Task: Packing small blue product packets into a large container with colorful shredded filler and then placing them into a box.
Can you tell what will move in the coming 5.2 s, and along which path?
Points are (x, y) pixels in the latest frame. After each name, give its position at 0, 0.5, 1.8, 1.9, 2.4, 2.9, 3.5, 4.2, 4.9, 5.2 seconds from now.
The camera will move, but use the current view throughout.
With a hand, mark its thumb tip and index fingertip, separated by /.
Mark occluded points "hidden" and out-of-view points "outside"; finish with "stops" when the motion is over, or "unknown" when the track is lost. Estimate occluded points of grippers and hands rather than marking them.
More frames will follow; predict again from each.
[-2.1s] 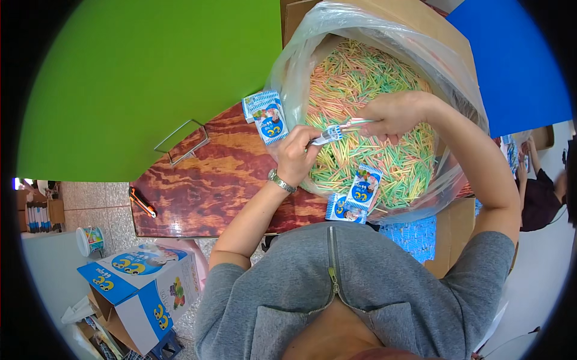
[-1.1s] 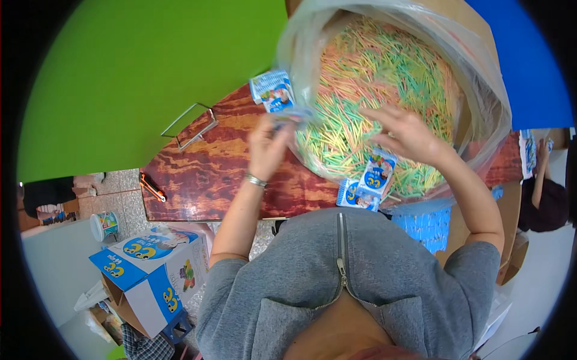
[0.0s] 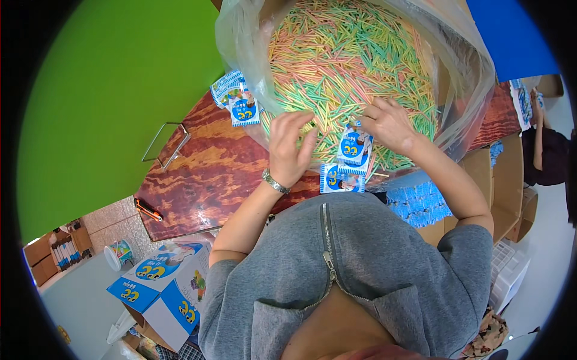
blue and white candy packet: (354, 144) (341, 132) (299, 122) (300, 122) (278, 67) (312, 52) (321, 57) (289, 81) (285, 92) (291, 96)
bunch of colorful candy straws: hidden hidden hidden hidden (328, 78) (337, 87) (334, 101) (328, 80) hidden hidden
left hand: (314, 130)/(308, 114) (337, 137)/(338, 137) (303, 133)/(294, 134) (303, 132)/(295, 134) (283, 73)/(285, 63) (314, 56)/(321, 53) (322, 61)/(329, 58) (291, 84)/(299, 74) (292, 102)/(289, 101) (298, 105)/(295, 104)
right hand: (370, 131)/(364, 121) (346, 119)/(347, 112) (285, 64)/(287, 60) (292, 61)/(295, 58) (319, 64)/(318, 75) (337, 67)/(323, 77) (322, 97)/(316, 88) (323, 85)/(320, 87) (356, 104)/(351, 99) (354, 105)/(351, 101)

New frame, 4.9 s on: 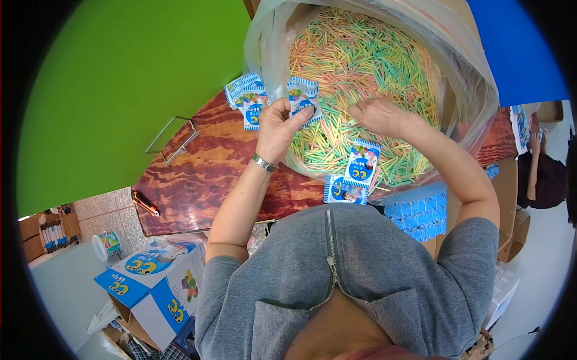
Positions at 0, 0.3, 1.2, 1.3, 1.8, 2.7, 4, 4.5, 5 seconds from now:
blue and white candy packet: (304, 100) (309, 105) (322, 100) (336, 109) (339, 107) (319, 103) (258, 110) stops
blue and white candy packet: (362, 163) (362, 163) (362, 163) (362, 163) (362, 163) (362, 163) (360, 164) (352, 146) (322, 128)
bunch of colorful candy straws: hidden hidden (366, 81) (363, 74) (360, 79) (341, 91) hidden hidden hidden
left hand: (308, 111)/(305, 110) (314, 114)/(311, 113) (330, 106)/(334, 96) (338, 113)/(342, 103) (343, 115)/(346, 105) (319, 111)/(314, 105) (262, 115)/(247, 112) (343, 151)/(340, 141) (323, 143)/(315, 145)
right hand: (366, 119)/(362, 115) (364, 121)/(362, 116) (355, 82)/(342, 80) (353, 75)/(341, 62) (347, 84)/(342, 79) (350, 107)/(355, 84) (368, 153)/(370, 139) (363, 135)/(364, 126) (327, 124)/(324, 117)

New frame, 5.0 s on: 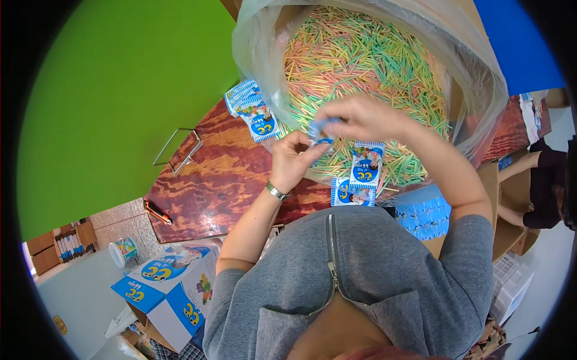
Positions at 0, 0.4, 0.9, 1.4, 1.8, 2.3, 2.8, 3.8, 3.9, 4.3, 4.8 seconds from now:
blue and white candy packet: (322, 132) (305, 143) (305, 145) (312, 133) (310, 62) (294, 71) (278, 119) (292, 105) (293, 101) (316, 101) (318, 113)
bunch of colorful candy straws: hidden hidden hidden (314, 55) (348, 98) (360, 70) (354, 75) (341, 85) (343, 90) (346, 94) (343, 70)
left hand: (326, 146)/(317, 149) (311, 150)/(305, 150) (311, 151)/(306, 151) (320, 139)/(313, 140) (311, 61)/(318, 56) (301, 73)/(305, 69) (286, 120)/(285, 115) (303, 103)/(303, 95) (304, 99)/(303, 90) (323, 103)/(327, 92) (327, 121)/(320, 119)
right hand: (326, 128)/(323, 121) (297, 86)/(290, 80) (292, 90)/(291, 86) (307, 42)/(308, 40) (341, 77)/(334, 89) (347, 68)/(345, 75) (322, 91)/(320, 83) (337, 81)/(333, 91) (340, 87)/(336, 98) (340, 95)/(330, 100) (339, 78)/(339, 78)

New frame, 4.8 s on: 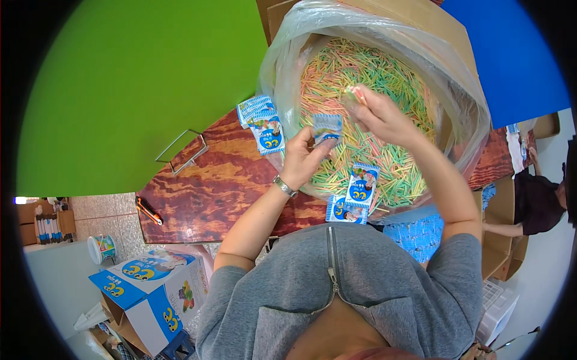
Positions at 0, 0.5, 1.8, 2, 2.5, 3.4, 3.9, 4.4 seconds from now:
blue and white candy packet: (327, 131) (323, 130) (263, 133) (269, 130) (269, 136) stops
blue and white candy packet: (362, 184) (362, 184) (362, 184) (363, 183) (371, 173) (305, 168) (310, 128) (309, 127)
bunch of colorful candy straws: (355, 96) (341, 119) hidden hidden hidden hidden hidden hidden
left hand: (333, 141)/(327, 138) (325, 137)/(317, 128) (267, 141)/(259, 137) (276, 139)/(260, 131) (305, 155)/(294, 131) (314, 178)/(313, 179) (298, 134)/(292, 126) (290, 131)/(291, 131)
right hand: (352, 102)/(350, 103) (352, 128)/(356, 112) (367, 158)/(368, 146) (370, 177)/(375, 161) (380, 166)/(375, 157) (324, 167)/(327, 158) (297, 98)/(294, 98) (277, 99)/(275, 92)

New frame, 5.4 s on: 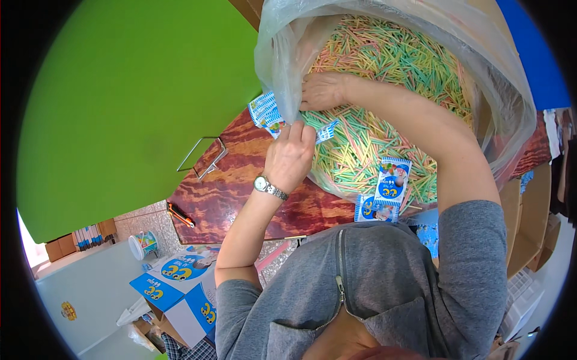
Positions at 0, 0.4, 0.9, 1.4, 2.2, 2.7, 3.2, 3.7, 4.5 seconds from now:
blue and white candy packet: (325, 132) (325, 132) (337, 109) (328, 133) (332, 136) (316, 151) (288, 149) (291, 136) (282, 142)
blue and white candy packet: (392, 180) (392, 180) (392, 180) (392, 180) (392, 180) (392, 180) (392, 180) (391, 176) (364, 164)
bunch of colorful candy straws: hidden (309, 83) (376, 134) (379, 114) (343, 128) hidden hidden hidden hidden
left hand: (305, 143)/(305, 139) (305, 142)/(305, 137) (331, 101)/(343, 89) (335, 129)/(331, 127) (340, 141)/(328, 130) (324, 159)/(317, 141) (294, 152)/(289, 143) (293, 132)/(269, 122) (361, 171)/(362, 166)
right hand: (307, 107)/(302, 104) (326, 96)/(325, 90) (364, 131)/(363, 134) (377, 128)/(382, 133) (362, 132)/(349, 106) (337, 148)/(306, 126) (361, 148)/(349, 132) (403, 164)/(404, 150) (363, 157)/(370, 151)

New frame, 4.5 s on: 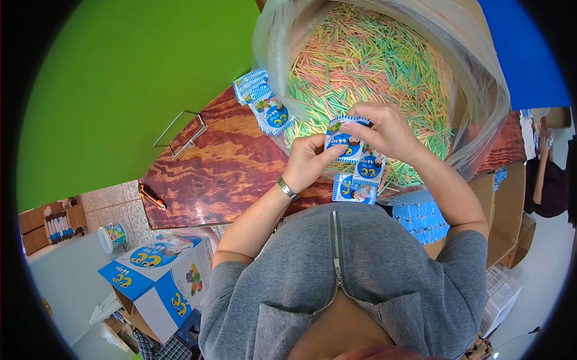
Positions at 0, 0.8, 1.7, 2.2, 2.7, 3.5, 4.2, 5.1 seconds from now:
blue and white candy packet: (346, 139) (328, 141) (313, 93) (320, 67) (327, 95) (322, 97) (272, 122) (276, 119)
blue and white candy packet: (371, 164) (371, 164) (371, 164) (371, 164) (371, 164) (371, 164) (371, 164) (358, 144)
bunch of colorful candy straws: hidden hidden (345, 59) (365, 78) (365, 61) (328, 90) hidden hidden
left hand: (341, 148)/(342, 144) (328, 153)/(317, 154) (324, 101)/(324, 90) (330, 79)/(333, 68) (332, 107)/(326, 106) (320, 110)/(313, 102) (275, 128)/(269, 126) (353, 154)/(350, 143)
right hand: (346, 130)/(353, 126) (309, 85)/(316, 73) (339, 59)/(338, 67) (360, 77)/(352, 80) (363, 68)/(364, 73) (350, 93)/(340, 65) (363, 130)/(360, 117) (382, 137)/(373, 128)

